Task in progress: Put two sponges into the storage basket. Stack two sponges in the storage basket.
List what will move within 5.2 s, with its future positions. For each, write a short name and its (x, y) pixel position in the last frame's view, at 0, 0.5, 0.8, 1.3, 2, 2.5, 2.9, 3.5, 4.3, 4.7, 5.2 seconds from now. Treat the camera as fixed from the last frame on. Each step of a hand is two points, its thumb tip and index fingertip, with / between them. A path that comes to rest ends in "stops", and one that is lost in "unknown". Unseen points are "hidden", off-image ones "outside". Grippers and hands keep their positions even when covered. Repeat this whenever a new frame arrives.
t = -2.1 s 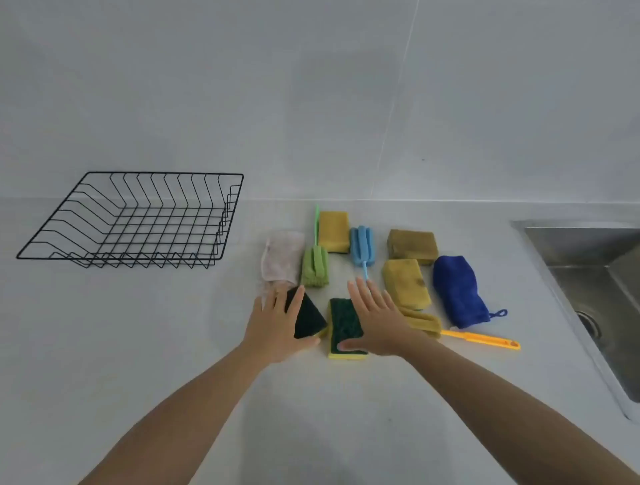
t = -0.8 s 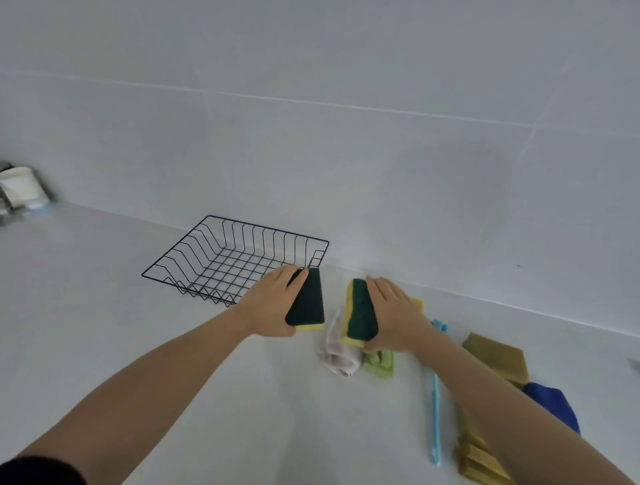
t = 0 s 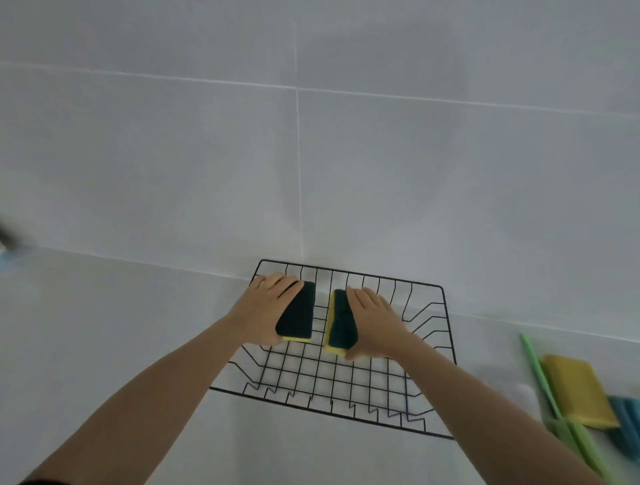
yellow sponge with green pad: (341, 321) (322, 315) (317, 315) (324, 324) stops
yellow sponge with green pad: (579, 391) (579, 391) (579, 391) (579, 391) (579, 391) (579, 391) (579, 391) (593, 381) (558, 340) (407, 309) (297, 282)
brownish yellow sponge with green pad: outside outside outside outside outside outside outside outside (595, 333) (439, 298) (343, 293)
left hand: (278, 355)/(295, 291) (287, 328)/(300, 280) (283, 328)/(299, 280) (309, 332)/(307, 279) (475, 391)/(469, 307) (606, 423)/(591, 347) (603, 425)/(597, 355) (595, 413)/(586, 343) (542, 300)/(539, 319) (420, 309)/(397, 299) (294, 279)/(287, 282)
right hand: (339, 354)/(343, 283) (320, 341)/(323, 284) (313, 339)/(321, 285) (307, 339)/(323, 279) (524, 390)/(559, 320) outside outside outside (620, 319)/(590, 320) (464, 283)/(448, 274) (347, 283)/(352, 272)

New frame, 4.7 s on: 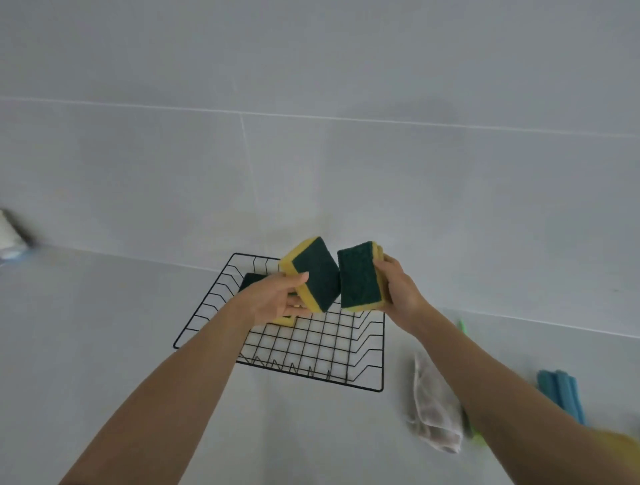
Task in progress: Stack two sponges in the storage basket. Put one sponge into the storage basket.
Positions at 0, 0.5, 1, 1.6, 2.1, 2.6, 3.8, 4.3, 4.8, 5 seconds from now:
yellow sponge with green pad: (312, 274) (252, 266) (255, 286) (250, 283) (245, 287) stops
brownish yellow sponge with green pad: (362, 276) (290, 275) (285, 289) (278, 290) (280, 295) stops
stained yellow sponge with green pad: (618, 447) (618, 447) (618, 447) (618, 447) (618, 447) (618, 447) (618, 447) outside (564, 380) (478, 342)
left hand: (321, 273)/(321, 274) (249, 263)/(247, 267) (239, 274)/(241, 286) (236, 275)/(237, 282) (266, 267)/(258, 243) (374, 311)/(367, 267) outside/(638, 432) outside/(634, 428) (599, 379)/(571, 375) (487, 338)/(478, 318)
right hand: (373, 260)/(368, 256) (292, 266)/(302, 260) (293, 288)/(293, 281) (283, 290)/(289, 280) (292, 276)/(317, 261) (401, 314)/(430, 289) outside outside (563, 398)/(560, 365) (484, 340)/(482, 319)

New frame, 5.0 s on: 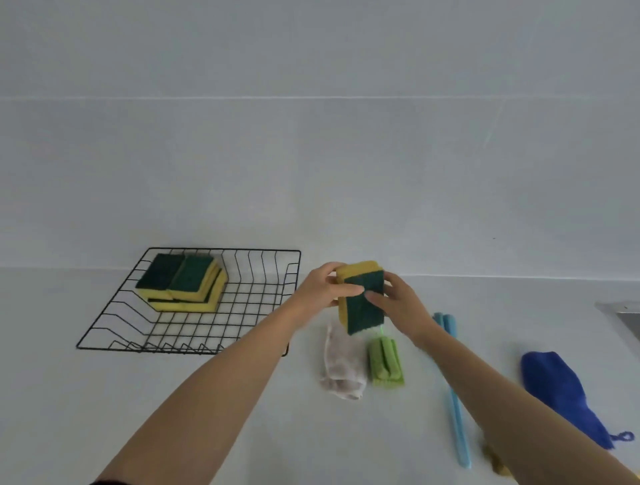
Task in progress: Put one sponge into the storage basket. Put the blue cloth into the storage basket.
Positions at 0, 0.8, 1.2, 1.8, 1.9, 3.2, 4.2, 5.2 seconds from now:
stained yellow sponge with green pad: (361, 296) (179, 263) (183, 264) (176, 263) stops
blue cloth: (563, 395) (563, 395) (563, 395) (563, 395) (563, 395) (563, 395) (549, 390) (271, 270)
left hand: (360, 290)/(356, 274) (154, 252)/(164, 247) (162, 254)/(170, 251) (225, 255)/(212, 221) (245, 262)/(230, 225) (547, 365)/(533, 332) (536, 374)/(531, 357) (248, 261)/(253, 256)
right hand: (365, 294)/(367, 275) (180, 264)/(184, 258) (181, 263)/(186, 264) (237, 263)/(262, 232) (259, 267)/(284, 235) (579, 408)/(612, 394) (562, 412)/(571, 401) (298, 271)/(296, 263)

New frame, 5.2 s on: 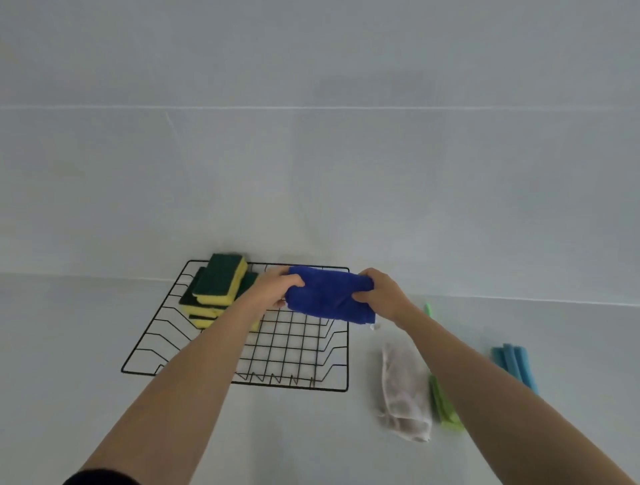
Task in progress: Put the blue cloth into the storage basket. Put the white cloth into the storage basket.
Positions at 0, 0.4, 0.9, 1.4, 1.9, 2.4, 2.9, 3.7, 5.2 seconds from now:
blue cloth: (330, 294) (298, 297) (301, 302) (301, 315) stops
white cloth: (406, 391) (406, 391) (406, 391) (406, 391) (406, 391) (403, 390) (400, 389) (324, 290) (296, 297)
green sponge brush: (444, 402) (444, 402) (444, 402) (444, 402) (444, 402) (454, 382) (450, 387) stops
left hand: (303, 283)/(307, 277) (276, 290)/(273, 286) (286, 287)/(276, 277) (314, 270)/(299, 249) (401, 349)/(405, 316) (409, 367)/(421, 333) (401, 372)/(404, 342) (312, 274)/(304, 270) (348, 283)/(337, 252)
right hand: (357, 296)/(353, 286) (320, 289)/(311, 275) (313, 296)/(319, 294) (358, 278)/(371, 258) (413, 361)/(429, 343) (410, 396)/(427, 398) (405, 408)/(428, 412) (340, 282)/(345, 280) (372, 290)/(388, 260)

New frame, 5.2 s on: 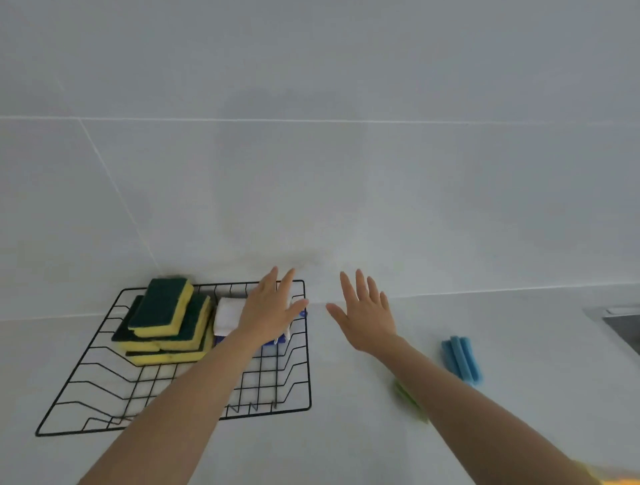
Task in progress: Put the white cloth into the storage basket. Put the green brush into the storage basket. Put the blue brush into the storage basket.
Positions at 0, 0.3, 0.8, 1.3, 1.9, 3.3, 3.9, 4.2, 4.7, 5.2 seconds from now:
green sponge brush: (408, 397) (408, 397) (408, 397) (416, 353) (281, 333) (248, 392) stops
blue sponge brush: (463, 362) (463, 362) (463, 362) (463, 362) (463, 362) (463, 362) (463, 362) (463, 362) (468, 374) (408, 325)
left hand: (306, 296)/(292, 265) (355, 329)/(358, 293) (367, 349)/(382, 332) (365, 319)/(366, 319) (230, 318)/(228, 321) (252, 345)/(250, 312) (414, 363)/(421, 309) (446, 371)/(474, 332) (458, 371)/(471, 362) (391, 337)/(396, 320)
right hand: (330, 301)/(344, 269) (392, 345)/(409, 310) (401, 395)/(417, 357) (418, 365)/(420, 335) (302, 340)/(288, 307) (272, 348)/(283, 294) (450, 367)/(485, 327) (476, 410)/(505, 375) (493, 428)/(485, 422) (453, 351)/(445, 340)

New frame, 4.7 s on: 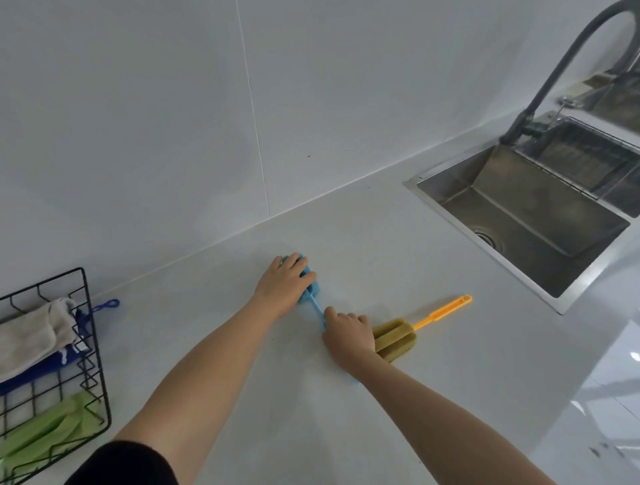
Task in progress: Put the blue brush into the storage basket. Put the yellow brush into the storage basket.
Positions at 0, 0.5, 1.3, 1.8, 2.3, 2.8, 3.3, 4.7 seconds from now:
blue sponge brush: (309, 286) (221, 269) outside outside outside stops
yellow sponge brush with orange handle: (396, 338) (396, 338) (396, 338) (396, 338) (396, 338) (396, 338) (396, 338) (273, 326)
left hand: (297, 288)/(308, 274) (202, 293)/(203, 271) outside outside outside (67, 395)/(91, 288) (351, 343)/(330, 271) (266, 335)/(259, 289)
right hand: (334, 326)/(328, 323) (267, 280)/(261, 269) outside outside/(7, 418) outside (123, 372)/(147, 283) (371, 323)/(376, 273) (312, 306)/(304, 299)

